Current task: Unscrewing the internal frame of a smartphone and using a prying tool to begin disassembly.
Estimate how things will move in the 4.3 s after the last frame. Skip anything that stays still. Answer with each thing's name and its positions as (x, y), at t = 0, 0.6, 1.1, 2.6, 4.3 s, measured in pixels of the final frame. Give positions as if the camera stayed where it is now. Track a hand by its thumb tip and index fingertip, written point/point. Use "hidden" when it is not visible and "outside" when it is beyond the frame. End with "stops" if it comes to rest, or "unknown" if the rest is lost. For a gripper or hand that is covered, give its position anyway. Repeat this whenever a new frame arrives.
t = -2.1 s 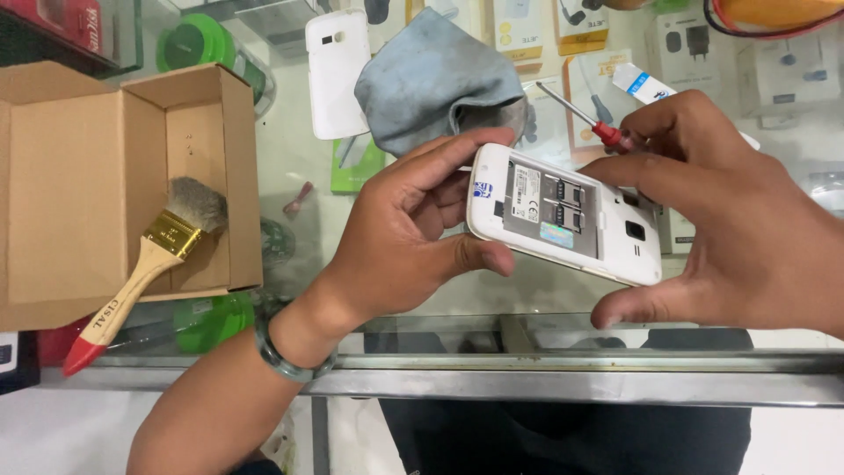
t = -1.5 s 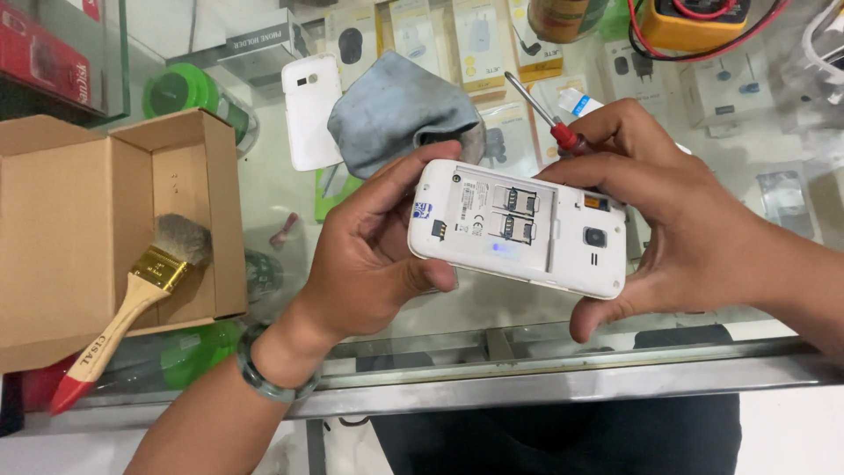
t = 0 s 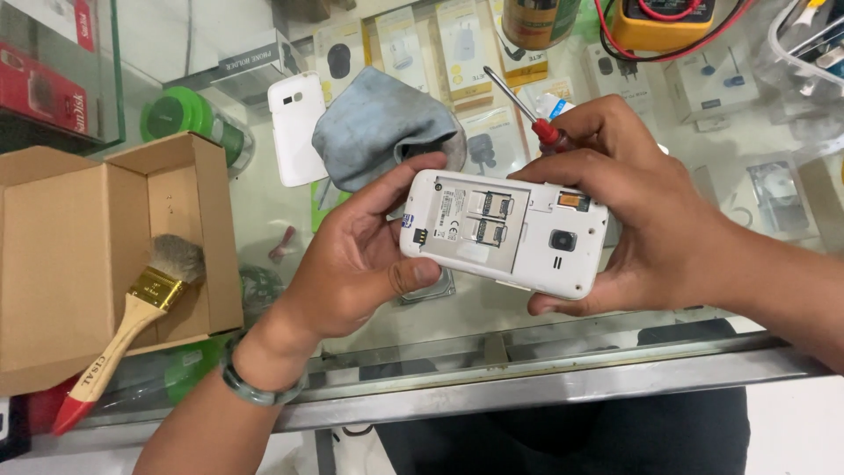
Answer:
white smartphone: (504, 234) (497, 248) (491, 248) (481, 199) hidden
red-handled screwdriver: (543, 131) (530, 166) (524, 176) (509, 165) hidden
left hand: (437, 269)/(438, 161) (454, 259)/(449, 167) (454, 254)/(450, 164) (406, 218)/(405, 172) (168, 201)/(175, 207)
right hand: (541, 316)/(520, 175) (534, 300)/(506, 200) (537, 294)/(497, 208) (519, 233)/(495, 190) unknown

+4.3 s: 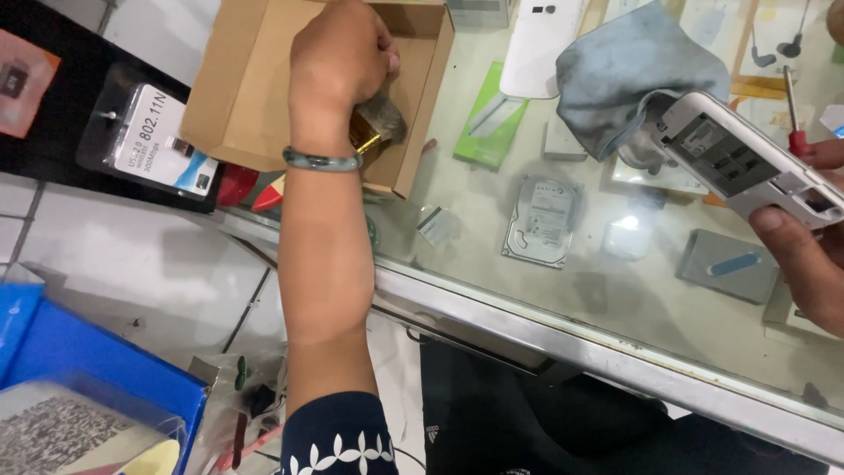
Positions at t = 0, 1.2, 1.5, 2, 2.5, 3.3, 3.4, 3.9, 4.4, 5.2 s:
white smartphone: hidden hidden (779, 160) (759, 208) (736, 215) (722, 226) (721, 225) (721, 224) (730, 228) (694, 179)
red-handled screwdriver: hidden hidden hidden (751, 180) (740, 189) (740, 206) (738, 206) (736, 206) (743, 209) (713, 197)
left hand: (383, 65)/(388, 73) (379, 27)/(388, 37) outside (730, 225)/(747, 103) (701, 228)/(698, 135) (697, 223)/(685, 167) (699, 223)/(684, 166) (697, 225)/(682, 166) (709, 227)/(705, 165) (675, 180)/(648, 110)

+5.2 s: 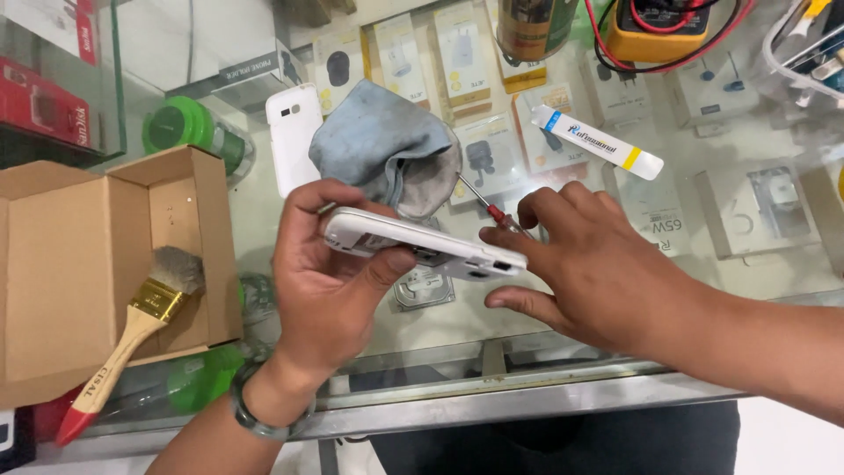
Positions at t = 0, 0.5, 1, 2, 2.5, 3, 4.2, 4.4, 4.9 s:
white smartphone: (425, 244) (450, 254) (457, 261) (457, 247) (461, 244) (460, 245) (459, 247) (460, 248) (448, 241)
flat metal prying tool with blue and yellow stripes: (596, 142) (579, 136) (586, 139) (595, 225) (606, 249) (596, 263) (574, 272) (570, 277) (600, 291)
left hand: (407, 254)/(357, 204) (425, 254)/(403, 235) (430, 258)/(408, 243) (430, 249)/(407, 232) (434, 250)/(417, 231) (438, 253)/(416, 234) (443, 257)/(418, 239) (445, 257)/(419, 238) (443, 257)/(427, 231)
right hand: (494, 303)/(488, 235) (582, 158)/(612, 136) (598, 152)/(605, 135) (612, 233)/(596, 214) (643, 238)/(623, 221) (624, 255)/(605, 254) (597, 263)/(569, 274) (589, 275)/(547, 266) (560, 296)/(505, 256)

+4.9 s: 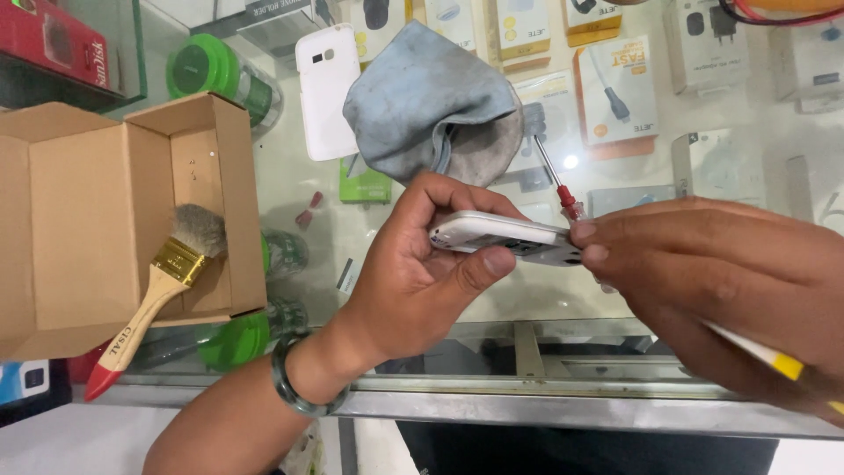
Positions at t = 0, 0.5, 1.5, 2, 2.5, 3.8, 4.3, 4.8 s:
white smartphone: (512, 236) (506, 257) (515, 268) (515, 260) (527, 250) (524, 280) (549, 232) (524, 222)
flat metal prying tool with blue and yellow stripes: (719, 330) (710, 325) (732, 321) (732, 341) (722, 289) (619, 316) (641, 273) (627, 275)
left hand: (504, 256)/(484, 221) (509, 265)/(474, 248) (510, 277)/(479, 252) (503, 263)/(477, 242) (486, 235)/(475, 228) (476, 315)/(483, 226) (505, 289)/(525, 173) (464, 211)/(509, 178)
right hand: (653, 323)/(586, 266) (610, 307)/(576, 273) (610, 301)/(588, 283) (602, 304)/(595, 283) (629, 273)/(612, 255) (540, 331)/(551, 243) (548, 273)/(593, 188) (571, 293)/(579, 177)

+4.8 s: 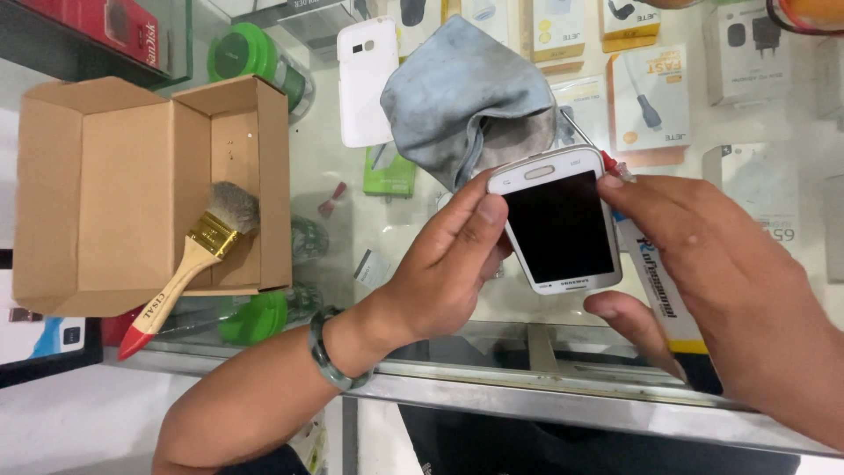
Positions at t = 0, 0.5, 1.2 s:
white smartphone: (555, 222) (536, 240) (547, 258)
flat metal prying tool with blue and yellow stripes: (657, 280) (696, 314) (703, 272)
left hand: (498, 206)/(542, 179) (491, 218)/(518, 215) (522, 227)/(538, 183)
right hand: (598, 296)/(614, 181) (638, 299)/(633, 239) (643, 260)/(625, 210)

